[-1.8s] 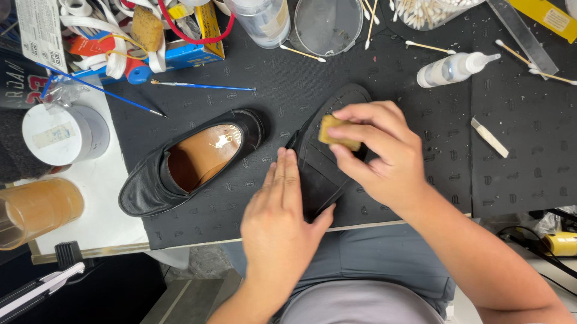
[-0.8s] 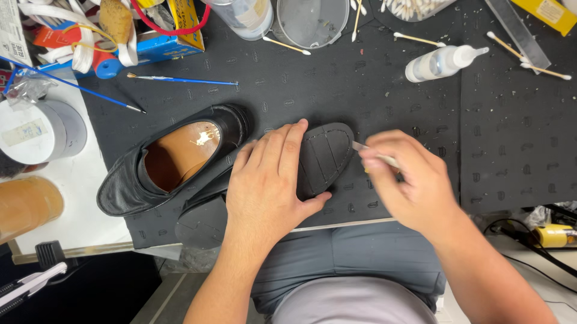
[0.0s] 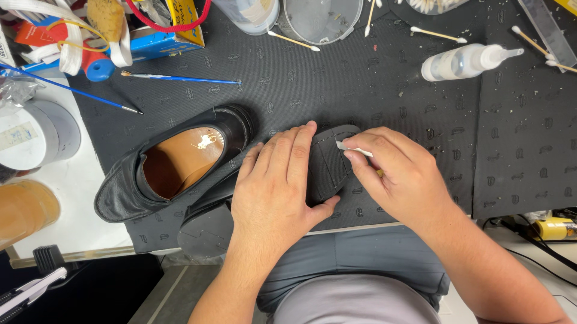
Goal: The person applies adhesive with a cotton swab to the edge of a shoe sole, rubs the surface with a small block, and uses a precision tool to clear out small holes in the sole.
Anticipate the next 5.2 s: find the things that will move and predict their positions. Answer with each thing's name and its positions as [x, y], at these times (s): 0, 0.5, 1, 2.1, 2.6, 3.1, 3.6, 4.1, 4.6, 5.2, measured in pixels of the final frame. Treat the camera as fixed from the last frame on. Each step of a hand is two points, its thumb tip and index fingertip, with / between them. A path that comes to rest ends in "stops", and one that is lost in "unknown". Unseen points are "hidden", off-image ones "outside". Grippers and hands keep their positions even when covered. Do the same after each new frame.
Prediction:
small white-handled blade tool: [360, 150] [350, 143] [351, 148] [354, 149] [358, 147] [362, 145] [365, 143] [359, 144] [352, 146] [339, 147]
right hand: [350, 153]/[349, 141] [348, 146]/[347, 135] [351, 149]/[351, 139] [351, 150]/[352, 140] [349, 149]/[341, 136] [353, 143]/[345, 131] [353, 146]/[352, 136] [348, 145]/[344, 133] [342, 150]/[338, 136] [337, 148]/[331, 138]

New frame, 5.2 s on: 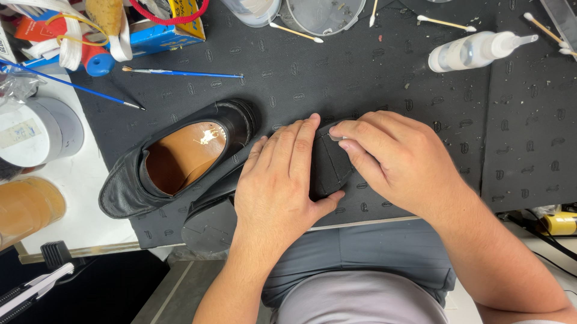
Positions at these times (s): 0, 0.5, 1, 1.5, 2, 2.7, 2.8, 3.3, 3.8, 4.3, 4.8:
small white-handled blade tool: [343, 139] [359, 137] [374, 135] [389, 134] [423, 146] [352, 138] [346, 137] stops
left hand: [339, 197]/[314, 114] [339, 196]/[314, 113] [337, 199]/[314, 115] [344, 198]/[338, 126] [330, 171]/[327, 137] [330, 177]/[299, 135] [331, 176]/[298, 134] [332, 182]/[335, 156] [332, 182]/[305, 194] [332, 180]/[304, 196] [332, 181]/[300, 198]
right hand: [341, 141]/[336, 131] [340, 144]/[333, 132] [339, 139]/[335, 129] [376, 138]/[374, 123] [406, 146]/[414, 135] [356, 139]/[354, 132] [351, 138]/[348, 133] [350, 137]/[347, 132] [349, 137]/[346, 132] [349, 139]/[340, 131] [361, 131]/[350, 130]

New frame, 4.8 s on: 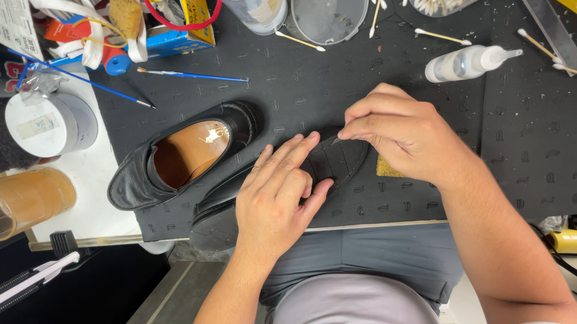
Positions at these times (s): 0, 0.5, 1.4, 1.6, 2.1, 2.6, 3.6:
small white-handled blade tool: [341, 140] [354, 134] [353, 134] [360, 133] [350, 134] [349, 135] [360, 132]
right hand: [358, 134]/[348, 133] [361, 132]/[357, 130] [360, 134]/[356, 129] [364, 133]/[361, 130] [357, 133]/[354, 130] [358, 133]/[350, 129] [366, 129]/[363, 127]

